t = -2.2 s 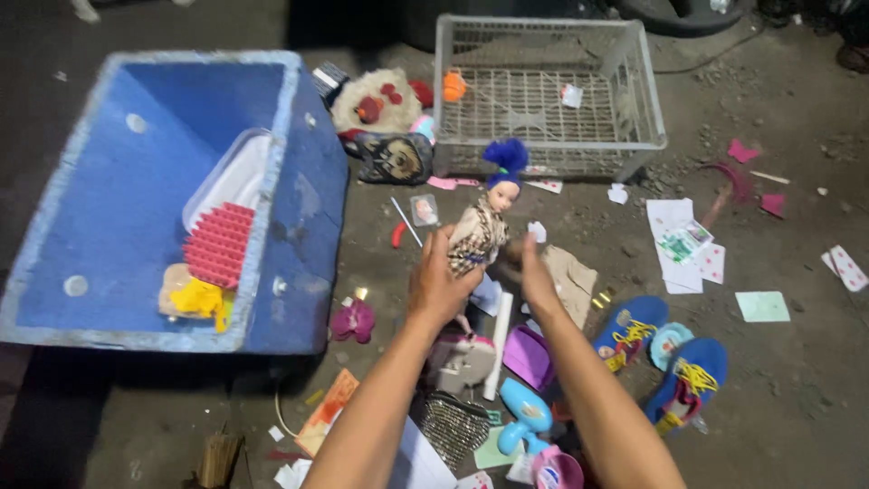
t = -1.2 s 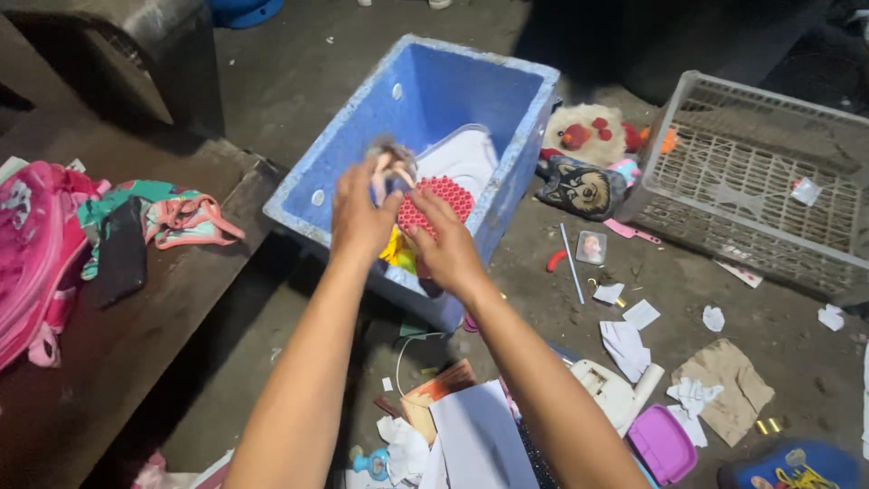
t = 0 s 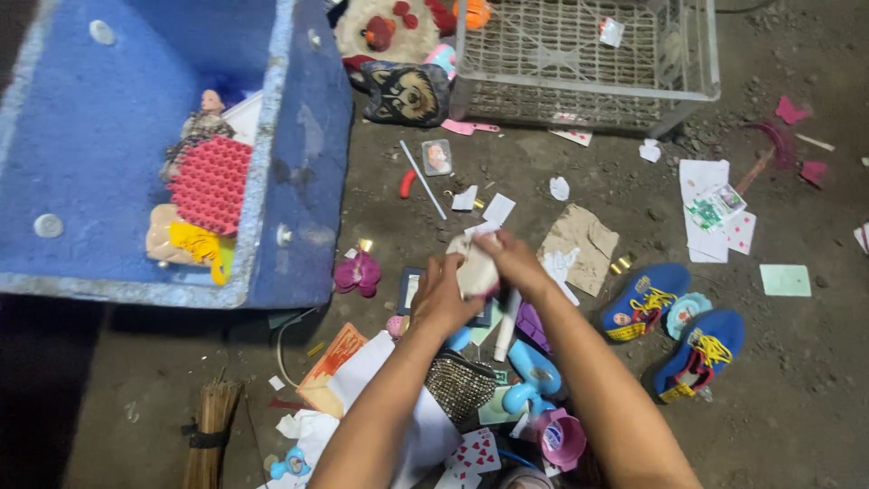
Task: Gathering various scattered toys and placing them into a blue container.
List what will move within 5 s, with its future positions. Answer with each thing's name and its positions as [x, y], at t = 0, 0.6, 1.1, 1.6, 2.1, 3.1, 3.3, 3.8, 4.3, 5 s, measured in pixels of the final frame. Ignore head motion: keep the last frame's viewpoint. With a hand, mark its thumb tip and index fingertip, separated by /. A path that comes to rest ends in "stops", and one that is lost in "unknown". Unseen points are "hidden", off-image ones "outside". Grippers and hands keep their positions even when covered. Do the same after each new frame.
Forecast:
pink and white toy phone: [474, 266] [355, 192] [144, 164] [114, 214] [162, 241] stops
small red toy sausage: [406, 182] [406, 182] [406, 182] [406, 182] [405, 182] [403, 182] [401, 183] [413, 191] [177, 141] [191, 224]
small clear plastic case: [436, 156] [436, 156] [436, 156] [436, 156] [436, 156] [445, 170] [451, 188] [461, 175] [358, 110] [218, 90]
left hand: [482, 311]/[456, 255] [306, 213]/[332, 202] [104, 198]/[104, 191] [128, 206]/[48, 238] [378, 214]/[373, 165] [409, 206]/[411, 177] [407, 192]/[406, 164] [410, 200]/[395, 178] [155, 177]/[110, 165] [112, 232]/[54, 201]
right hand: [473, 242]/[481, 243] [385, 180]/[377, 170] [181, 209]/[195, 141] [199, 224]/[186, 191] [439, 186]/[438, 179] [436, 186]/[437, 168] [457, 198]/[457, 170] [462, 166]/[472, 149] [333, 132]/[345, 103] [185, 148]/[194, 90]

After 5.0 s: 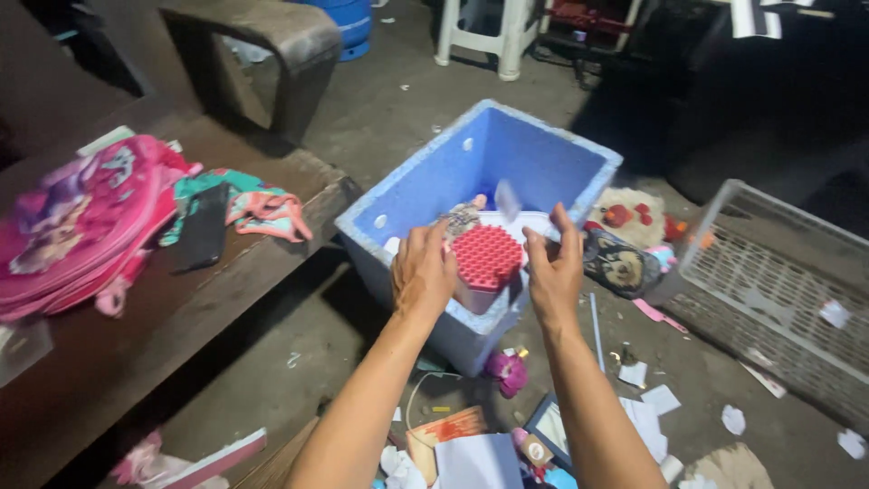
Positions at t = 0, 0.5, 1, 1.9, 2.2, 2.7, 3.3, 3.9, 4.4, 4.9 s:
small red toy sausage: [441, 268] [415, 297] [415, 297] [415, 297] [415, 297] hidden hidden hidden hidden hidden
small clear plastic case: [508, 201] [488, 211] [488, 211] [488, 211] [488, 211] [488, 211] hidden hidden hidden hidden
dark blue box with window lid: [550, 429] [550, 429] [550, 429] [625, 459] [619, 440] [577, 266] [320, 180] [296, 187] stops
white tube: [669, 469] [669, 469] [669, 469] [669, 469] outside [643, 293] [457, 214] stops
left hand: [455, 253]/[446, 222] [617, 328]/[618, 314] [664, 440]/[674, 420] outside/[607, 420] [625, 480]/[596, 402] [573, 266]/[547, 230] [309, 180]/[286, 160] [454, 232]/[456, 195] [750, 451]/[792, 426] outside
right hand: [531, 234]/[557, 208] [690, 347]/[698, 330] outside/[727, 480] [658, 467]/[688, 474] [644, 473]/[677, 471] [638, 302]/[630, 290] [341, 196]/[363, 181] [453, 262]/[456, 245] [816, 485]/[809, 460] outside

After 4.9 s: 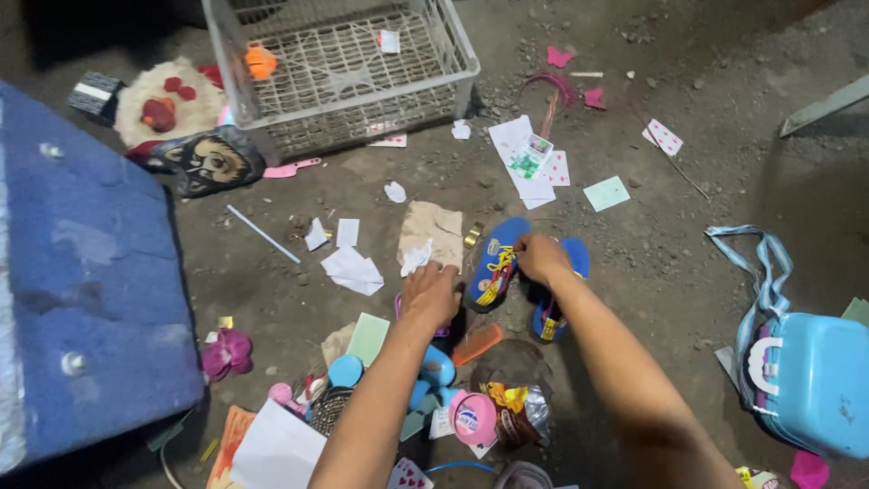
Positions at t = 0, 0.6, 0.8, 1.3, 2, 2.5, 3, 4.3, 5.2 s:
purple toy tray: [405, 307] [434, 327] [414, 288] outside outside hidden hidden hidden hidden
light blue toy plate: hidden [536, 263] [525, 217] [230, 227] outside [14, 252] [28, 262] stops
round blue toy pan: [346, 369] [346, 369] [346, 369] [346, 369] [346, 369] [346, 369] hidden [149, 253] [56, 254]
silver studded pouch: [330, 407] [330, 407] [330, 407] [330, 407] [330, 407] [330, 407] [330, 407] [330, 407] [372, 427]
left hand: [458, 296]/[456, 268] [423, 305]/[424, 292] [398, 273]/[392, 259] outside outside outside [227, 344]/[224, 317] [9, 350]/outside [268, 367]/[264, 329]
right hand: [521, 254]/[518, 247] [542, 239]/[531, 220] [540, 209]/[537, 198] [218, 250]/[213, 208] outside [65, 292]/[90, 281] [297, 345]/[298, 337] [78, 300]/[94, 289] [366, 418]/[364, 402]

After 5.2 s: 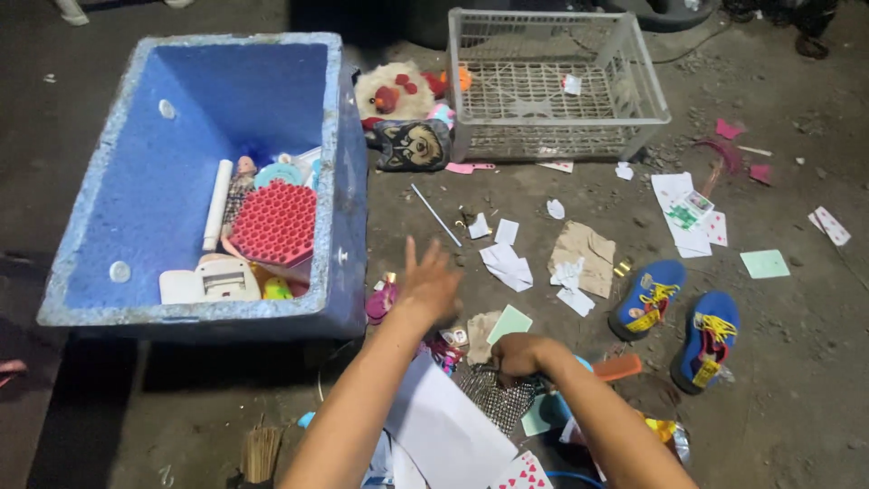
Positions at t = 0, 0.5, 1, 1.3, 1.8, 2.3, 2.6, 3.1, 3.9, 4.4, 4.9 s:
silver studded pouch: [500, 394] [468, 255] [417, 202] [240, 192] [218, 242] stops
blue toy hair dryer: [580, 369] [580, 369] [580, 369] [580, 369] [580, 369] [580, 369] [579, 364] [561, 317] [296, 164] [272, 110] [300, 150]
left hand: [455, 299]/[456, 268] [472, 242]/[451, 220] [383, 188]/[308, 160] [115, 180]/[152, 181] [349, 197]/[327, 166] [545, 312]/[552, 275] [557, 359]/[564, 313] [552, 338]/[549, 302] [272, 189]/[232, 158] [291, 183]/[242, 139] [322, 197]/[311, 153]
right hand: [506, 380]/[499, 368] [494, 214]/[490, 200] [460, 161]/[395, 166] [207, 168]/[229, 155] [372, 223]/[364, 209] [584, 289]/[575, 274] [598, 327]/[584, 313] [583, 341]/[569, 310] [322, 161]/[323, 166] [285, 110]/[295, 103] [330, 157]/[321, 149]

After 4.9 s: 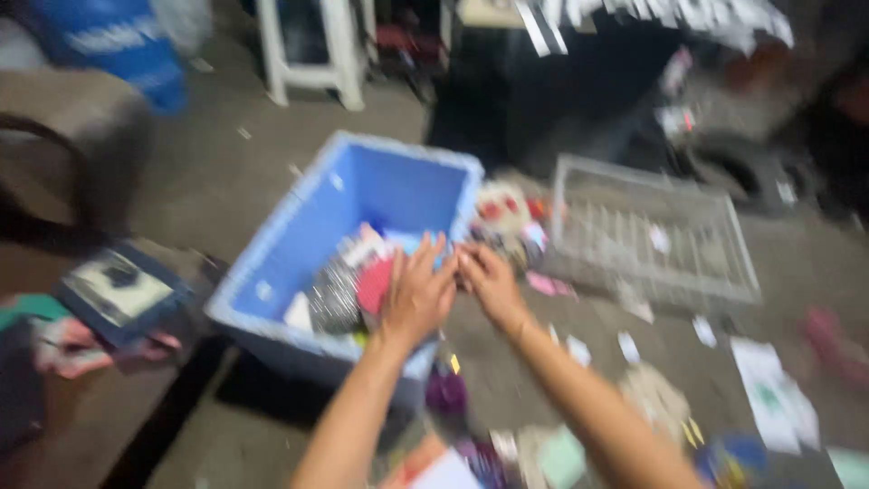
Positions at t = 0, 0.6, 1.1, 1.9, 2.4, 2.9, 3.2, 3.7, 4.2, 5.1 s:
pink toy pot: outside outside outside [650, 465] [578, 318] [383, 215] [413, 246] stops
husky face pouch: [505, 250] [505, 250] [505, 250] [505, 250] [505, 250] [505, 250] [505, 250] [505, 250] [496, 241] [425, 238]
left hand: [448, 285]/[455, 250] [613, 474]/[656, 444] outside outside/[649, 471] [579, 331]/[579, 309] [367, 239]/[350, 208] [400, 241]/[399, 215] [489, 237]/[495, 215] [501, 242]/[497, 221] [432, 154]/[403, 133]
right hand: [464, 255]/[455, 245] [662, 449]/[652, 431] outside [686, 473]/[690, 460] [622, 342]/[612, 342] [407, 251]/[424, 220] [404, 241]/[415, 210] [513, 260]/[505, 232] [520, 237]/[516, 217] [445, 150]/[442, 130]

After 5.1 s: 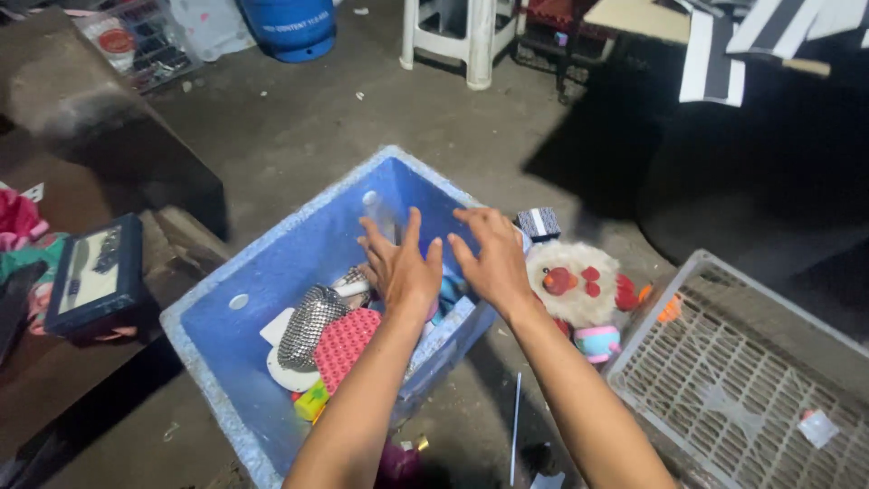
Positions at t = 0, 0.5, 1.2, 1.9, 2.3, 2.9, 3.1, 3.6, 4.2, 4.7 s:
husky face pouch: [448, 302] [391, 283] stops
orange plastic ball: [663, 304] [663, 304] [650, 310] [641, 342] [636, 361] [630, 375] [634, 370] [610, 253] [521, 287] [439, 319]
grey plastic crate: [754, 394] [802, 437] outside stops
left hand: [442, 237]/[412, 200] [587, 300]/[593, 276] [603, 335]/[609, 309] [599, 349]/[599, 313] [573, 348]/[570, 312] [570, 354]/[566, 317] [568, 360]/[564, 321] [584, 299]/[575, 258] [481, 274]/[456, 226] [602, 357]/[612, 308]
right hand: [455, 240]/[462, 212] [595, 287]/[618, 277] [649, 320]/[673, 295] [646, 342]/[673, 337] [645, 365]/[666, 355] [630, 389]/[663, 361] [619, 369]/[657, 352] [612, 250]/[628, 241] [545, 246]/[557, 230] [577, 389]/[602, 347]

